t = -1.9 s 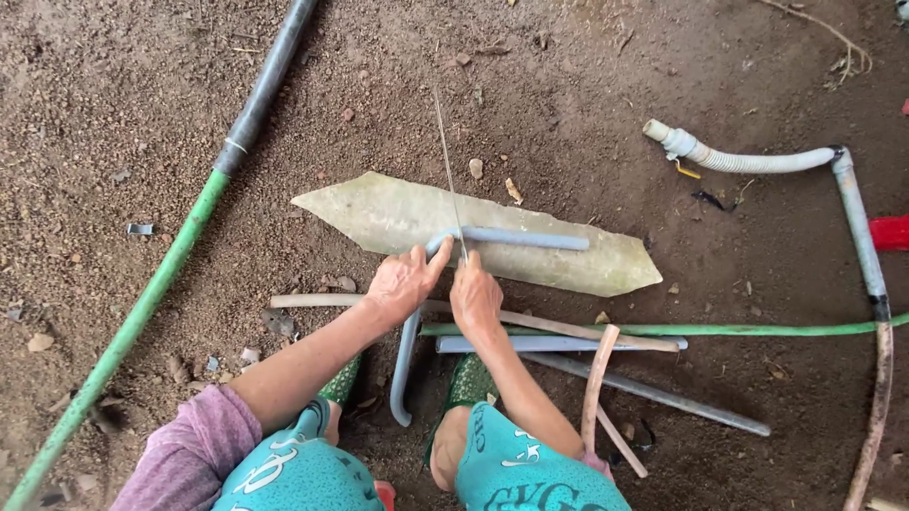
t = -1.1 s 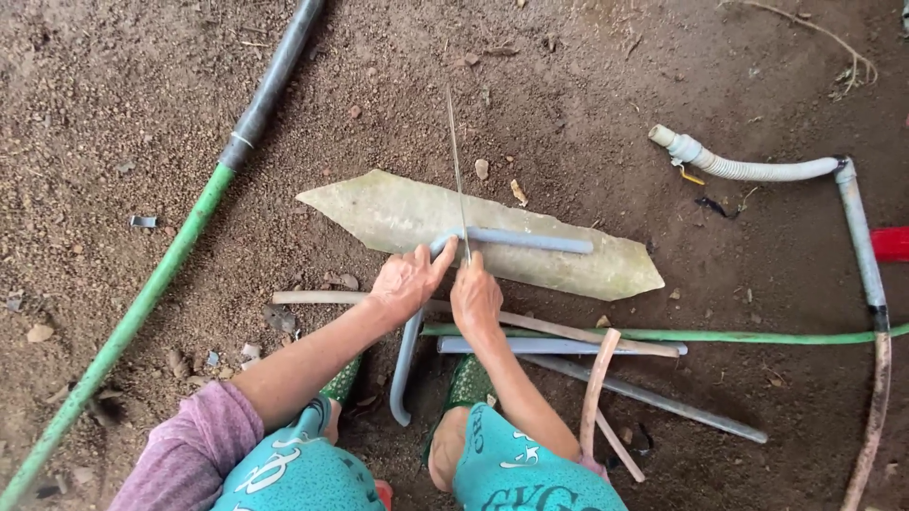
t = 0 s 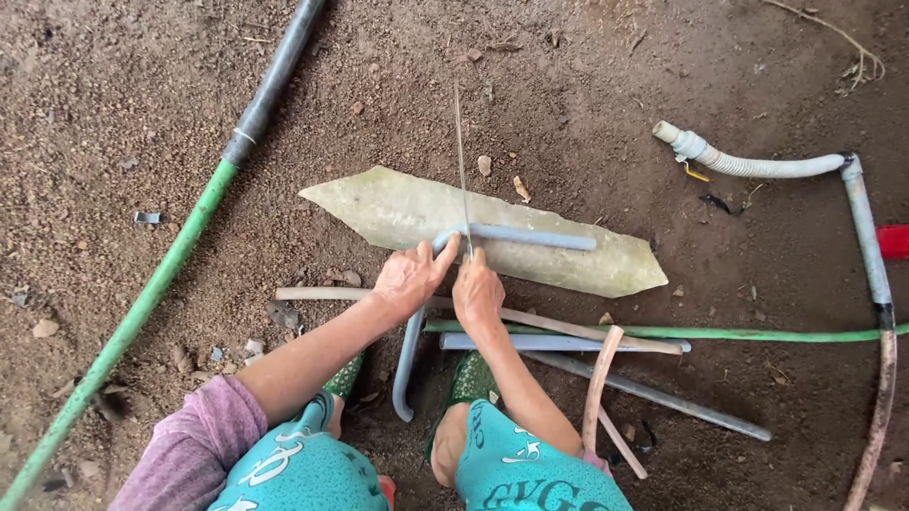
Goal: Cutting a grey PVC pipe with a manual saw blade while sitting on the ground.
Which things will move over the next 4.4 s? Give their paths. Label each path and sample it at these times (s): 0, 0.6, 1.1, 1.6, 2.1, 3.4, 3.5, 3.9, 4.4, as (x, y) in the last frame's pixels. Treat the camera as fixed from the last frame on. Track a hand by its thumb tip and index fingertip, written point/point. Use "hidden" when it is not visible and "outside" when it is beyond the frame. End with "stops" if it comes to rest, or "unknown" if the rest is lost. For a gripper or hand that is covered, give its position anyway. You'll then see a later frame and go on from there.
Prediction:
thin metal saw blade: (462, 170) (464, 194) (461, 187) (460, 177) (461, 172) (456, 172) (457, 177) (452, 216) (449, 272)
bent grey PVC pipe: (450, 233) (448, 231) (449, 233) (449, 232) (450, 232) (448, 230) (449, 228) (442, 264) (437, 303)
left hand: (428, 260)/(453, 233) (428, 260)/(453, 231) (428, 260)/(453, 232) (428, 260)/(453, 232) (428, 260)/(454, 231) (426, 259)/(453, 232) (427, 260)/(453, 232) (421, 294)/(447, 267) (413, 336)/(439, 300)
right hand: (468, 257)/(467, 263) (469, 275)/(467, 284) (469, 274)/(467, 283) (467, 262)/(466, 272) (467, 262)/(466, 270) (464, 258)/(466, 265) (465, 263)/(466, 271) (462, 296)/(462, 302) (458, 349)/(460, 357)

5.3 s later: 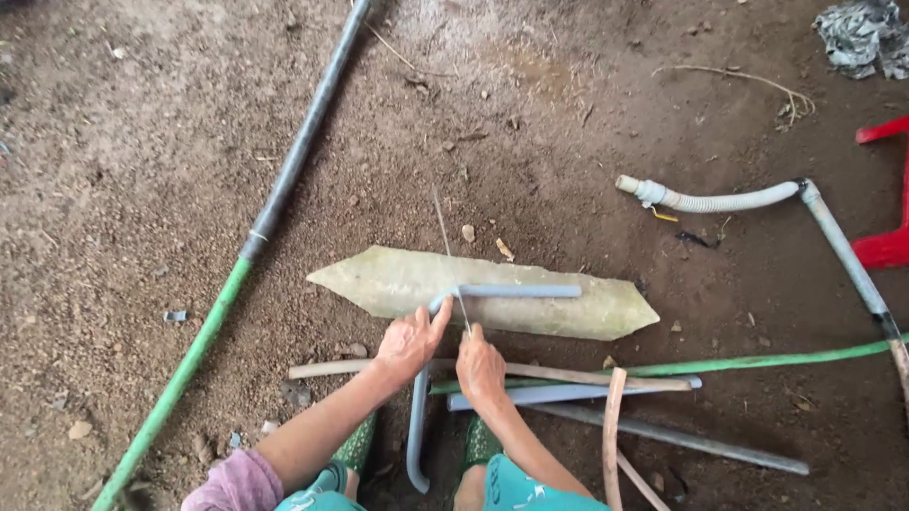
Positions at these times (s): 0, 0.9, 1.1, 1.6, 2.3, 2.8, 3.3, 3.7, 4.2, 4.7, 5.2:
thin metal saw blade: (450, 258) (451, 221) (456, 231) (453, 226) (454, 220) (449, 228) (448, 217) (447, 217) (447, 216) (451, 228) (451, 231)
bent grey PVC pipe: (442, 295) (448, 273) (449, 271) (449, 278) (436, 266) stops
left hand: (425, 327)/(447, 296) (427, 307)/(452, 275) (428, 306)/(453, 275) (429, 309)/(453, 279) (430, 301)/(443, 264) stops
right hand: (466, 335)/(471, 337) (470, 297)/(470, 307) (470, 310)/(472, 319) (471, 303)/(474, 313) (470, 294)/(471, 303) (466, 302)/(468, 309) (464, 293)/(467, 295) (463, 291)/(463, 302) (463, 292)/(466, 300) (470, 302)/(468, 306) (468, 308)/(471, 313)

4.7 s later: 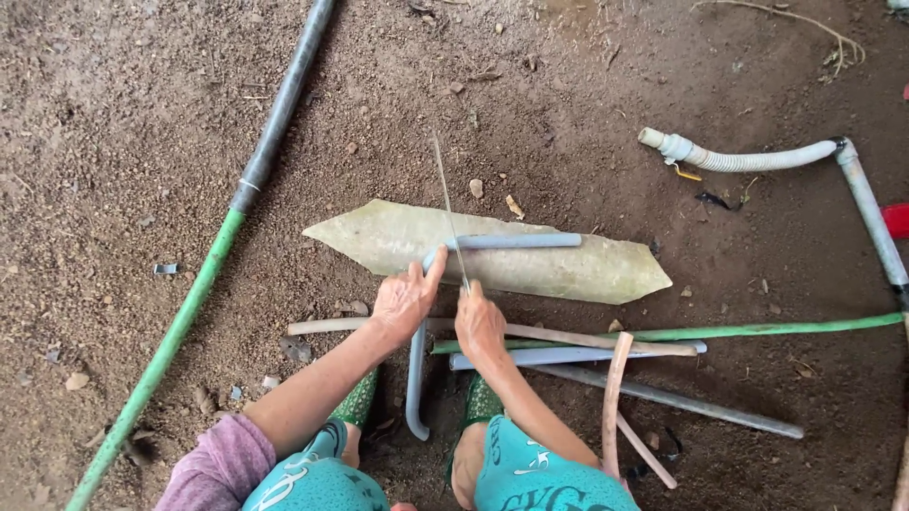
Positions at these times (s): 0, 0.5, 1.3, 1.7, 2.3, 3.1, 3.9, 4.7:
thin metal saw blade: (450, 213) (449, 216) (454, 234) (454, 233) (450, 206) (453, 214) (450, 206) (453, 224)
right hand: (467, 289)/(465, 293) (465, 295)/(468, 300) (472, 312)/(472, 319) (471, 311)/(472, 314) (465, 282)/(466, 287) (464, 289)/(471, 285) (465, 284)/(468, 289) (470, 299)/(472, 305)

